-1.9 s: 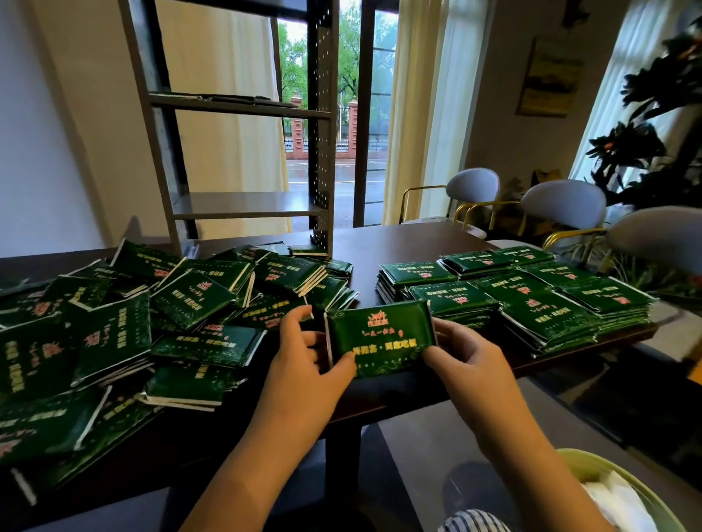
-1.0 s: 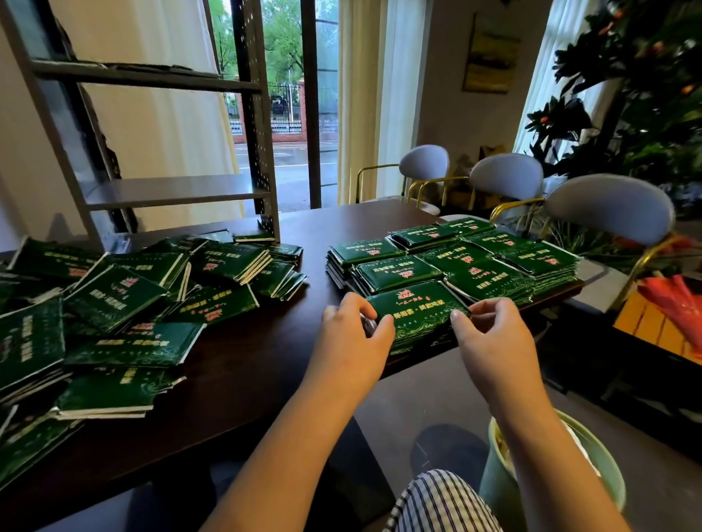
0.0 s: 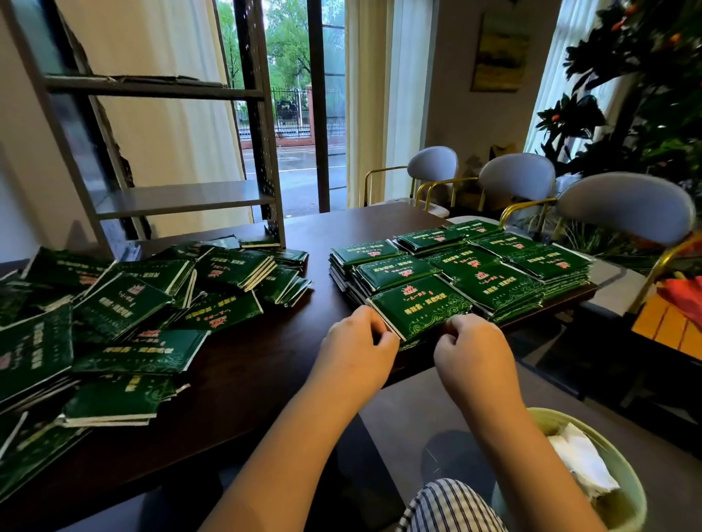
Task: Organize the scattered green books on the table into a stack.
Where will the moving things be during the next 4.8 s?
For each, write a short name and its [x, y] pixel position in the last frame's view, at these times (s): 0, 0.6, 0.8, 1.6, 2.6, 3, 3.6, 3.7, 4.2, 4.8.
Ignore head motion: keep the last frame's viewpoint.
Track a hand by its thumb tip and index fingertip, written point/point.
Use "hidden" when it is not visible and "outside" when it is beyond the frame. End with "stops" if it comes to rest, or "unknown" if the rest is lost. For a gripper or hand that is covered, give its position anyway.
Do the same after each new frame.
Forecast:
stack of green booklets: [246, 273] [246, 273] [256, 270] [268, 261] [265, 255] [275, 267] [278, 267] [279, 268] [284, 260] [285, 269]
left hand: [388, 330]/[389, 337] [277, 282]/[268, 263] [264, 289]/[244, 241] [245, 250]/[233, 230] [266, 272]/[214, 222] [271, 294]/[247, 259] [275, 294]/[247, 243] [276, 302]/[244, 243] [278, 284]/[247, 239] [278, 279]/[248, 253]
right hand: [458, 342]/[447, 342] [304, 291]/[301, 276] [284, 274]/[298, 270] [306, 258]/[310, 236] [282, 266]/[303, 216] [304, 283]/[320, 242] [304, 288]/[300, 255] [302, 290]/[301, 258] [316, 264]/[323, 238] [308, 258]/[319, 249]

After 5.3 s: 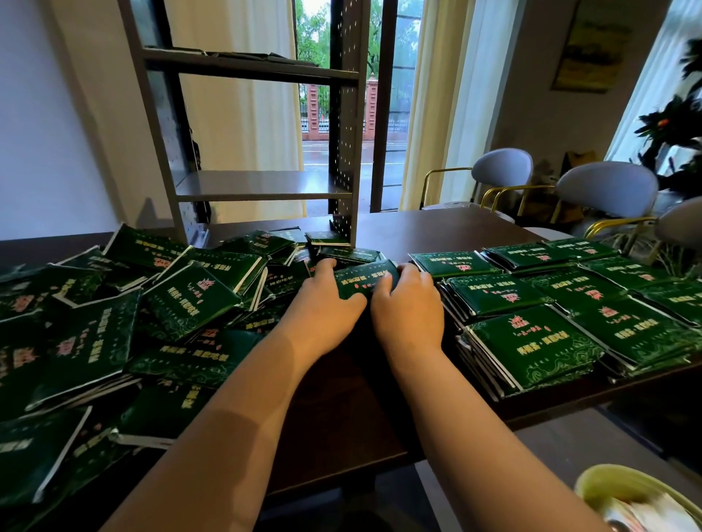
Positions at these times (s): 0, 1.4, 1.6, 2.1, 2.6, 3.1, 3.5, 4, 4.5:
stack of green booklets: [193, 320] [193, 320] [193, 320] [193, 320] [193, 320] [199, 337] [212, 336] [241, 324] [256, 341]
left hand: [360, 292]/[336, 254] [368, 285]/[348, 262] [367, 281]/[350, 265] [339, 241]/[340, 233] [201, 327]/[159, 269] [198, 336]/[166, 300] [199, 341]/[188, 304] [196, 351]/[206, 327] [201, 372]/[237, 343]
right hand: [388, 272]/[400, 267] [389, 277]/[403, 272] [389, 275]/[401, 271] [361, 271]/[357, 259] [254, 327]/[261, 320] [234, 342]/[249, 307] [234, 350]/[251, 302] [288, 317]/[308, 287] [263, 329]/[299, 291]

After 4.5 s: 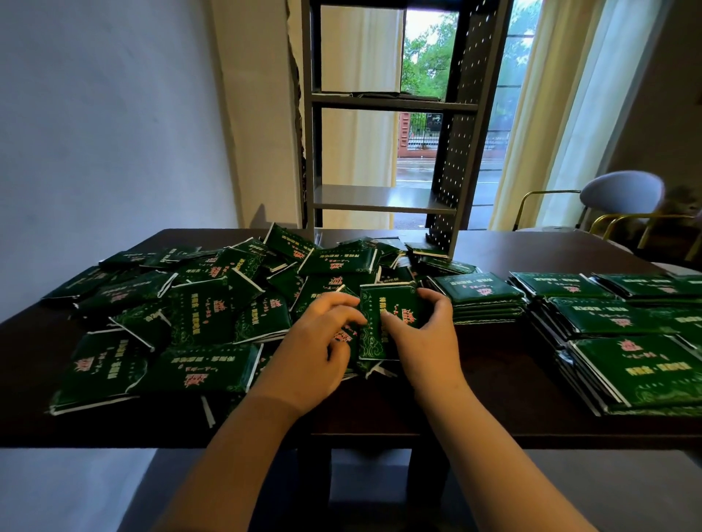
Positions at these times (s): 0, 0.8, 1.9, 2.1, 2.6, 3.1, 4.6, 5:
stack of green booklets: [382, 320] [375, 321] [354, 316] [354, 316] [363, 316] [363, 311] [468, 338] [468, 343]
left hand: [336, 338]/[365, 320] [354, 335]/[341, 269] [342, 334]/[315, 260] [346, 331]/[307, 259] [343, 332]/[320, 286] [349, 330]/[317, 275] [455, 339]/[417, 289] [436, 333]/[410, 306]
right hand: [382, 314]/[412, 289] [374, 316]/[428, 254] [366, 332]/[398, 257] [372, 332]/[395, 262] [369, 339]/[408, 267] [380, 337]/[401, 274] [505, 342]/[511, 349] [534, 358]/[526, 346]

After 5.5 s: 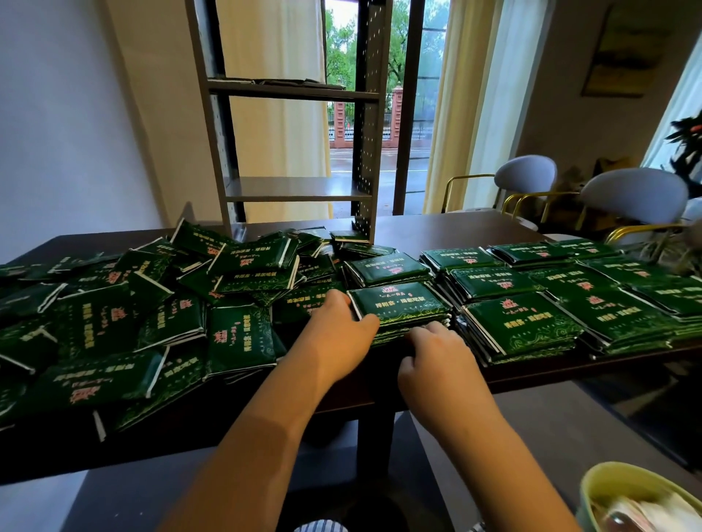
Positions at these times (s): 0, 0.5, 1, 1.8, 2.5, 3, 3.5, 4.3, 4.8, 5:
stack of green booklets: [254, 263] [254, 263] [276, 262] [283, 261] [297, 262] [278, 249] [275, 263] [281, 263] [287, 267] [289, 265]
left hand: [370, 313]/[356, 306] [383, 306]/[366, 297] [290, 294]/[273, 234] [285, 272]/[262, 235] [305, 291]/[288, 243] [256, 262]/[221, 222] [255, 266]/[239, 238] [271, 263]/[243, 240] [282, 286]/[256, 241] [281, 288]/[261, 236]
right hand: [415, 353]/[422, 360] [418, 346]/[424, 352] [318, 285]/[306, 273] [302, 254]/[314, 261] [284, 259]/[300, 270] [292, 254]/[297, 239] [285, 277]/[295, 251] [292, 266]/[311, 231] [297, 278]/[310, 242] [298, 275]/[310, 239]

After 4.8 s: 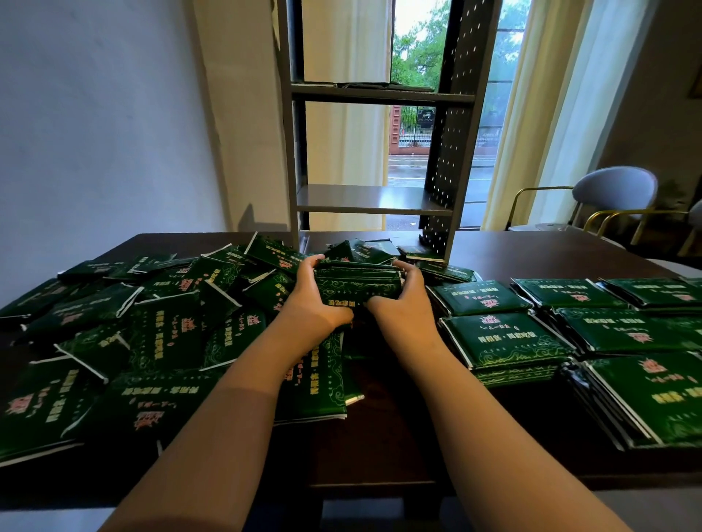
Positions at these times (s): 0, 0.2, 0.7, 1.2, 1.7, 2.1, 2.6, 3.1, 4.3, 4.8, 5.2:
stack of green booklets: [358, 286] [360, 284] [363, 290] [356, 276] [351, 251] [371, 220] [504, 340] [521, 400] [537, 392] [542, 395] [542, 395]
left hand: [355, 310]/[329, 257] [354, 312]/[336, 252] [349, 321]/[338, 260] [339, 299]/[330, 241] [323, 263]/[300, 232] [337, 220]/[338, 193] [456, 331]/[467, 306] [491, 407]/[491, 367] [508, 407]/[492, 373] [383, 365]/[371, 337] [240, 361]/[218, 331]
right hand: [372, 303]/[388, 262] [374, 300]/[390, 259] [378, 309]/[380, 275] [382, 296]/[397, 247] [386, 270]/[404, 260] [422, 237]/[421, 221] [596, 401]/[571, 339] [612, 466]/[591, 390] [604, 489]/[586, 468] [464, 430]/[438, 419] [324, 346]/[338, 337]

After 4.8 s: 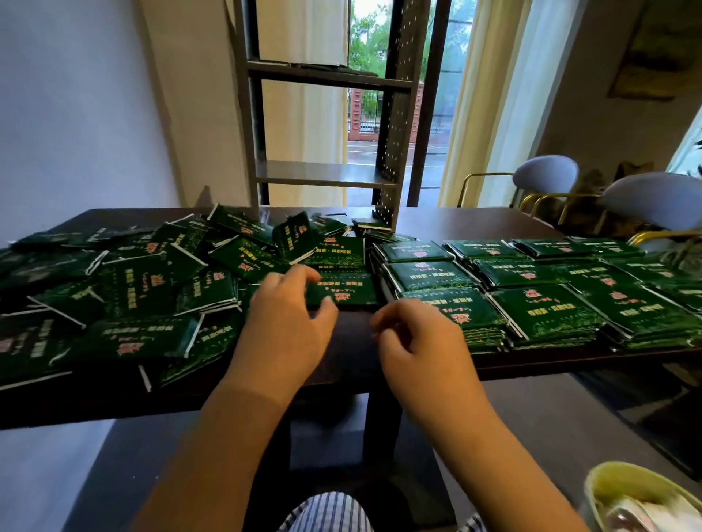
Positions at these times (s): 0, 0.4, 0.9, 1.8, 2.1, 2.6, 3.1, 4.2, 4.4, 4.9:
stack of green booklets: [267, 314] [263, 315] [265, 312] [269, 302] [274, 287] [254, 299] [260, 305] [265, 293] stops
left hand: [329, 296]/[320, 276] [207, 305]/[185, 283] [244, 317]/[238, 300] [215, 319]/[142, 286] [237, 324]/[182, 268] [222, 279]/[190, 254] [251, 280]/[244, 257] [265, 321]/[236, 261] [268, 321]/[243, 258] [264, 314]/[237, 263]
right hand: [388, 334]/[369, 328] [282, 291]/[294, 286] [276, 293]/[290, 272] [309, 272]/[332, 254] [318, 262]/[323, 256] [276, 294]/[276, 288] [273, 294]/[282, 269] [285, 300]/[293, 263] [282, 299]/[298, 263] [286, 296]/[290, 265]

